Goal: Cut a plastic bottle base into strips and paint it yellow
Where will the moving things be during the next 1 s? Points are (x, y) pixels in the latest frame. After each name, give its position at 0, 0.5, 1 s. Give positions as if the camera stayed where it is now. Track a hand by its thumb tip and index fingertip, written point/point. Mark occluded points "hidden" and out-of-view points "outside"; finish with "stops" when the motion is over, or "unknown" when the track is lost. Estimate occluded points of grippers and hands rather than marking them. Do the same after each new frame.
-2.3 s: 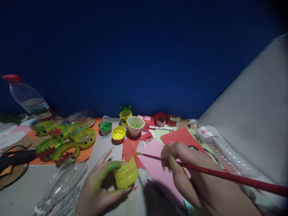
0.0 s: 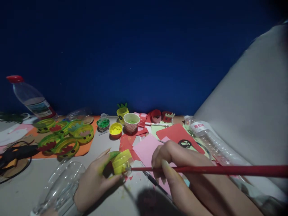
yellow-painted plastic bottle base: (122, 163) (118, 160) (113, 156)
red paintbrush: (205, 170) (178, 150) (160, 137)
left hand: (122, 172)/(121, 154) (120, 168)/(118, 156) (115, 165)/(112, 152)

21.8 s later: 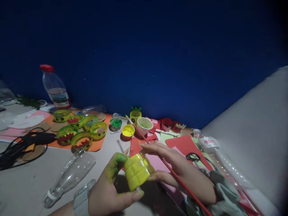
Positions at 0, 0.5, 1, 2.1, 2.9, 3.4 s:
yellow-painted plastic bottle base: (137, 172) (131, 166) (126, 158) (129, 164) (130, 165) (130, 166)
red paintbrush: (169, 167) (157, 154) (186, 162) (173, 151) (169, 150) (176, 150)
left hand: (137, 192)/(131, 163) (137, 186)/(132, 161) (133, 163)/(125, 158) (133, 164)/(130, 161) (136, 167)/(131, 163) (137, 168)/(132, 165)
right hand: (151, 177)/(143, 144) (153, 176)/(147, 155) (183, 154)/(171, 156) (170, 147)/(164, 152) stops

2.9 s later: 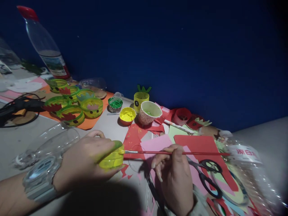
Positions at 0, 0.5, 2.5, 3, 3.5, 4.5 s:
yellow-painted plastic bottle base: (112, 157) (113, 158) (116, 162) (116, 162) (117, 162) (115, 149)
red paintbrush: (176, 153) (188, 155) (180, 191) (188, 186) (196, 182) hidden
left hand: (119, 161)/(116, 155) (121, 163)/(116, 157) (120, 164)/(111, 160) (121, 164)/(112, 159) (123, 165)/(113, 161) (121, 156)/(118, 141)
right hand: (180, 145)/(165, 152) (180, 147)/(168, 153) (186, 184)/(179, 188) unknown

